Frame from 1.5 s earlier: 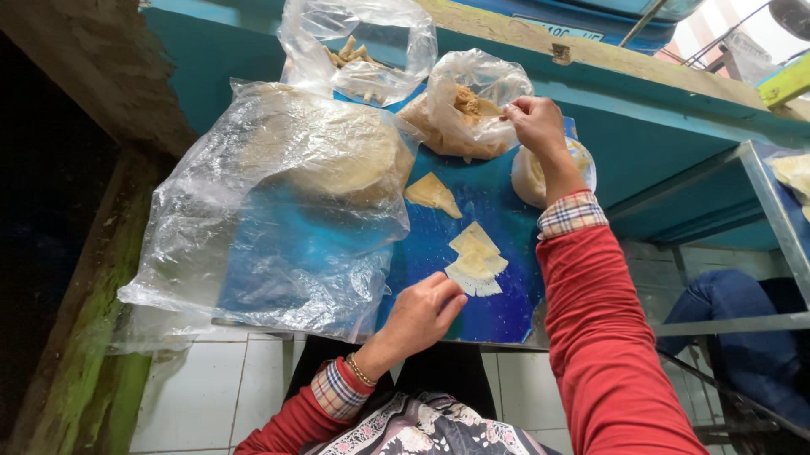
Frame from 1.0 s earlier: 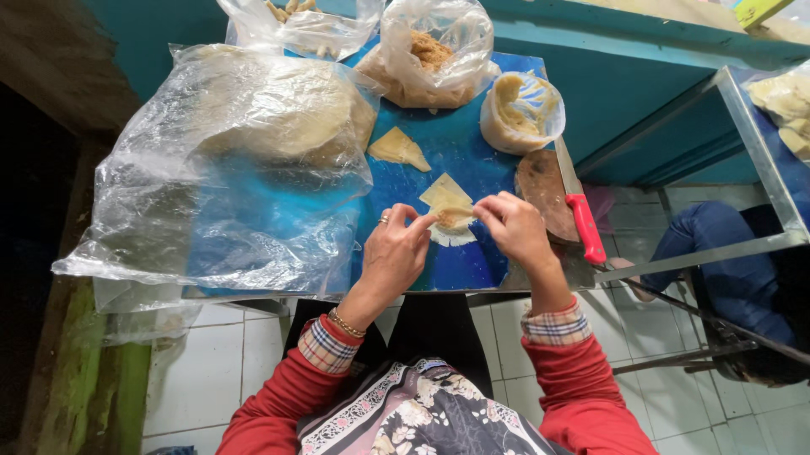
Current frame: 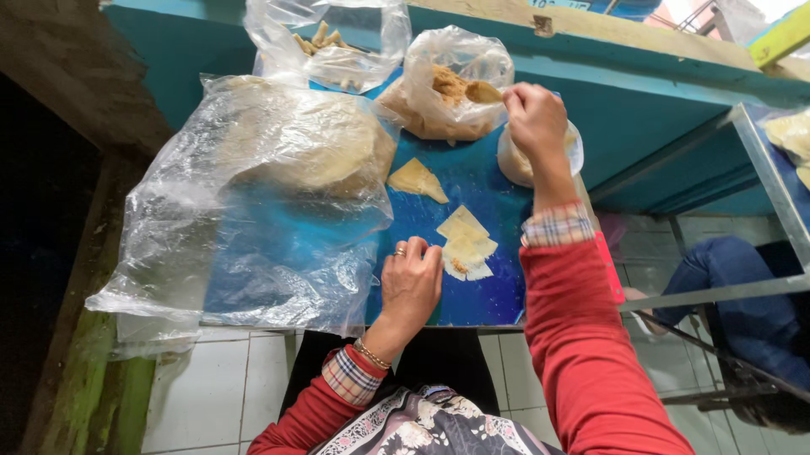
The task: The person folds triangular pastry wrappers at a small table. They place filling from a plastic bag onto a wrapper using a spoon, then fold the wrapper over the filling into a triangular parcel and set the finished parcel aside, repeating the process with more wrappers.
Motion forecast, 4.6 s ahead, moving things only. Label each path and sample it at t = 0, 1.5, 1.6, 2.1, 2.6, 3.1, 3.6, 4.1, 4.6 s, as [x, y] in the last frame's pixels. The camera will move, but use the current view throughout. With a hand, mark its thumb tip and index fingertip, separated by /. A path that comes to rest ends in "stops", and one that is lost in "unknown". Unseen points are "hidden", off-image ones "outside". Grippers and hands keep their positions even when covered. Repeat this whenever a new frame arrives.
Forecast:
small plastic spoon: [491, 94] [463, 90] stops
triangular pastry wrapper: [466, 265] [458, 254] [458, 255] [459, 274] [458, 271] [460, 269] [460, 267] [461, 267] [458, 284]
left hand: [441, 263]/[436, 259] [449, 262]/[446, 262] [444, 254]/[443, 252] [438, 255]/[444, 249] [452, 287]/[446, 286] [450, 281]/[448, 282] [451, 272]/[447, 274] [453, 280]/[446, 278] [457, 290]/[450, 286]
right hand: [508, 92]/[507, 95] [456, 276]/[457, 260] [460, 273]/[454, 260] [461, 285]/[461, 283] [457, 284]/[464, 278] [459, 284]/[461, 277] [458, 283]/[463, 277] [461, 278]/[464, 273] [463, 284]/[465, 281]

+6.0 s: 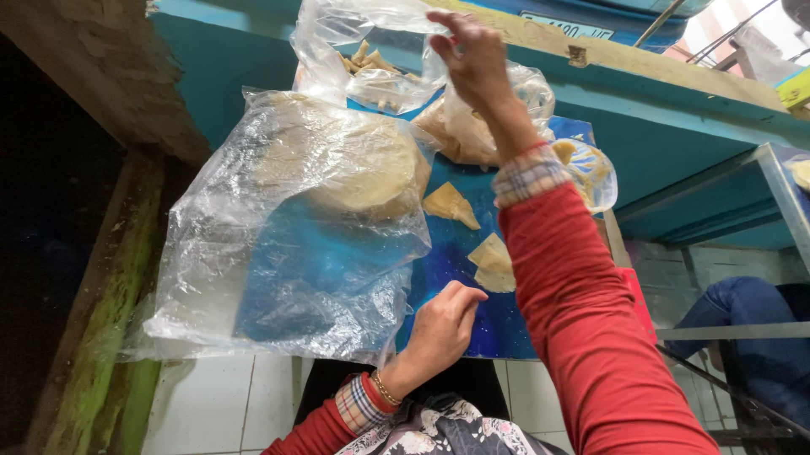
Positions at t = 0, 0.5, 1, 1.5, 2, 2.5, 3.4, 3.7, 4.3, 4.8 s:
small plastic spoon: [499, 116] [499, 116] [482, 107] [510, 110] [483, 117] [516, 180] [512, 265] [516, 265] [505, 114] [493, 116]
left hand: [476, 303]/[480, 298] [492, 315]/[495, 286] [479, 311]/[481, 291] [482, 311]/[483, 292] [483, 312]/[482, 295] [471, 289]/[472, 275] [465, 277]/[480, 265] [463, 274]/[473, 260] [477, 284]/[472, 270] [481, 272]/[466, 254]
right hand: [430, 36]/[430, 14] [532, 245]/[530, 236] [474, 103]/[484, 98] [523, 101]/[520, 106] [484, 91]/[485, 91] [545, 177]/[537, 179] [531, 268]/[528, 258] [540, 268]/[537, 257] [524, 107]/[522, 106] [531, 234]/[535, 217]

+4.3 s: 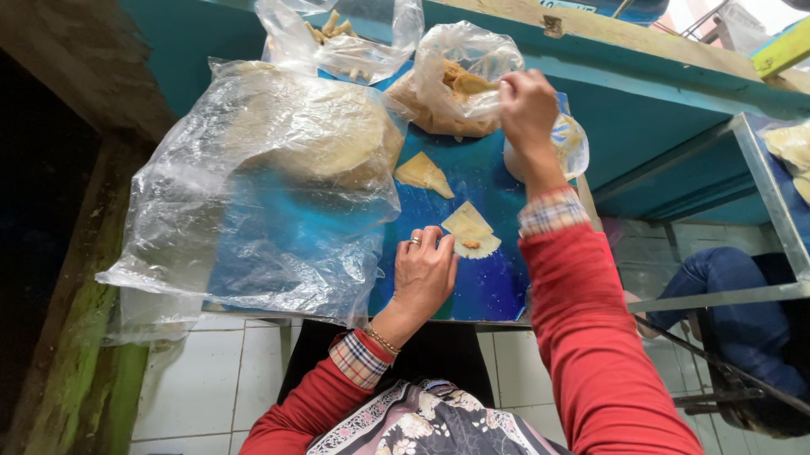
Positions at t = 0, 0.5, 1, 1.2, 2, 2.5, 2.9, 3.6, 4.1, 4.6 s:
triangular pastry wrapper: [476, 244] [476, 244] [466, 236] [465, 238] [471, 240] [464, 242] [463, 262] stops
left hand: [456, 257]/[451, 243] [461, 246]/[445, 228] [440, 232]/[433, 228] [442, 234]/[429, 227] [461, 241]/[457, 237] [455, 244]/[450, 240] [445, 264]/[444, 255] [442, 278]/[449, 254] [455, 265]/[458, 245] [453, 260]/[453, 237]
right hand: [500, 79]/[499, 78] [508, 205]/[511, 188] [479, 234]/[485, 227] [476, 235]/[483, 226] [465, 253]/[467, 234] [469, 245]/[464, 237] [468, 274]/[464, 268] stops

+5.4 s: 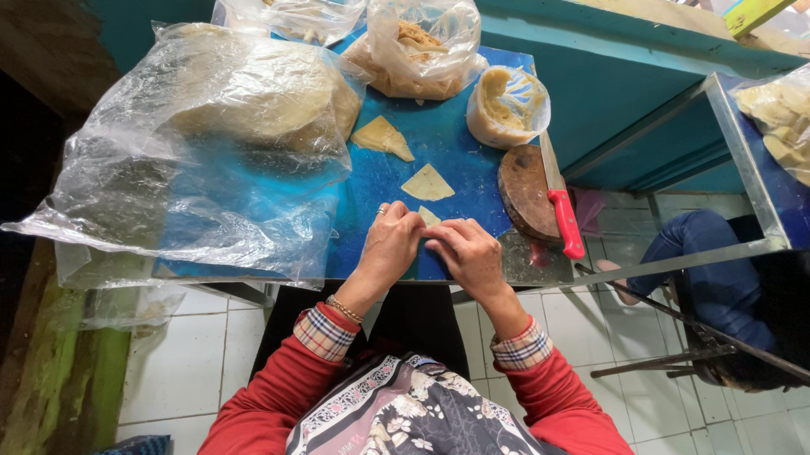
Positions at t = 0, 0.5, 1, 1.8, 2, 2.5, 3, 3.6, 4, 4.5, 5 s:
triangular pastry wrapper: [428, 220] [423, 233] [421, 236] [419, 233] [424, 223] outside hidden hidden hidden hidden hidden
triangular pastry wrapper: [428, 185] [428, 185] [428, 185] [428, 185] [428, 185] [428, 185] [426, 181] [415, 224] stops
left hand: [422, 228]/[418, 229] [422, 253]/[416, 248] [421, 248]/[417, 235] [413, 224]/[420, 214] [395, 216]/[405, 206] [406, 227]/[412, 221] [405, 223]/[410, 217] [393, 244]/[396, 232] [394, 244]/[398, 235] [396, 247]/[399, 237] [400, 252]/[401, 239]
right hand: [431, 243]/[433, 232] [428, 242]/[429, 239] [429, 246]/[432, 239] [425, 260]/[427, 231] [423, 234]/[423, 214] outside [426, 200]/[429, 198] [479, 183]/[471, 170] [530, 149]/[520, 136] [464, 208]/[443, 199] [470, 178]/[454, 161]

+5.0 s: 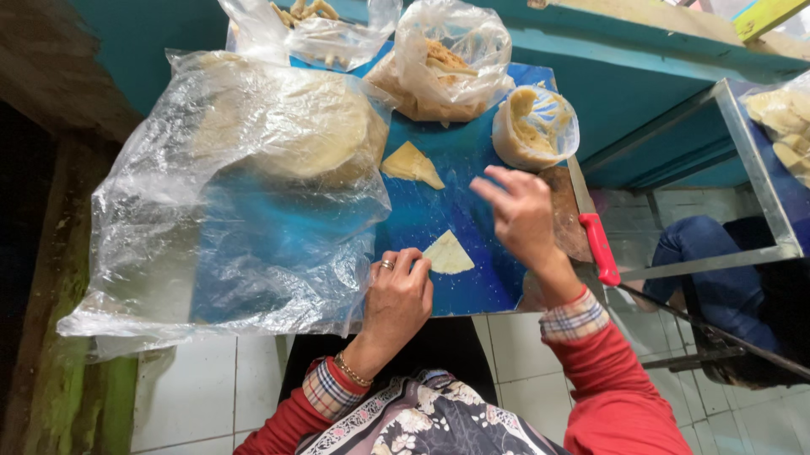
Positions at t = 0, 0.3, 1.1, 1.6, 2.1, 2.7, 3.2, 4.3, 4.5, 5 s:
small plastic spoon: [453, 67] [456, 67] [464, 72] [449, 69] [468, 178] [464, 250] [491, 131] [451, 74] stops
left hand: [425, 277]/[427, 265] [426, 281]/[427, 271] [424, 279]/[426, 270] [426, 279]/[426, 272] [418, 265]/[423, 257] [428, 265]/[438, 252] [431, 272]/[435, 249] [414, 253]/[404, 242] [417, 254]/[407, 252] [420, 258]/[411, 254]
right hand: [492, 197]/[476, 181] [460, 70]/[466, 63] [483, 69]/[478, 78] [456, 49]/[458, 51] [493, 171]/[487, 174] [483, 243]/[474, 237] [517, 128]/[509, 129] [456, 254]/[463, 251] [450, 256]/[458, 252] [452, 260]/[453, 252]

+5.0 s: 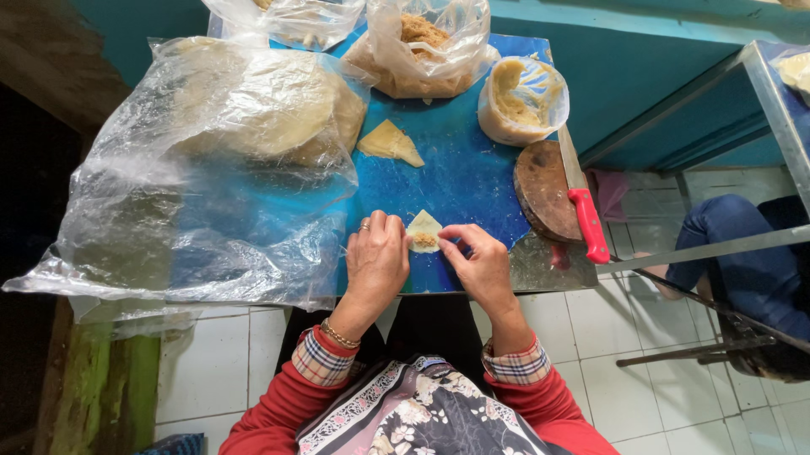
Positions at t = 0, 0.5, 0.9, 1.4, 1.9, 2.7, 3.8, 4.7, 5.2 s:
triangular pastry wrapper: [424, 233] [425, 231] [423, 223] [423, 219] [427, 220] [418, 208] hidden hidden hidden
stack of yellow pastry wrappers: [383, 140] [383, 140] [383, 140] [383, 140] [383, 140] [383, 140] [383, 140] [385, 137] [392, 204]
small pastry scrap: [410, 153] [410, 153] [410, 153] [410, 153] [410, 153] [410, 153] [433, 151] [460, 106] [460, 106]
left hand: [409, 239]/[400, 235] [421, 241]/[413, 234] [419, 240]/[417, 241] [419, 218]/[414, 209] [420, 221]/[420, 225] [400, 211]/[407, 193] [413, 228]/[423, 217] [409, 219]/[415, 213] [407, 213]/[412, 189]
right hand: [442, 241]/[443, 233] [440, 246]/[440, 222] [432, 246]/[429, 235] [431, 237]/[429, 231] [434, 227]/[438, 216] [426, 225]/[429, 195] [432, 136]/[429, 135] [404, 135]/[407, 130] [418, 225]/[421, 215]

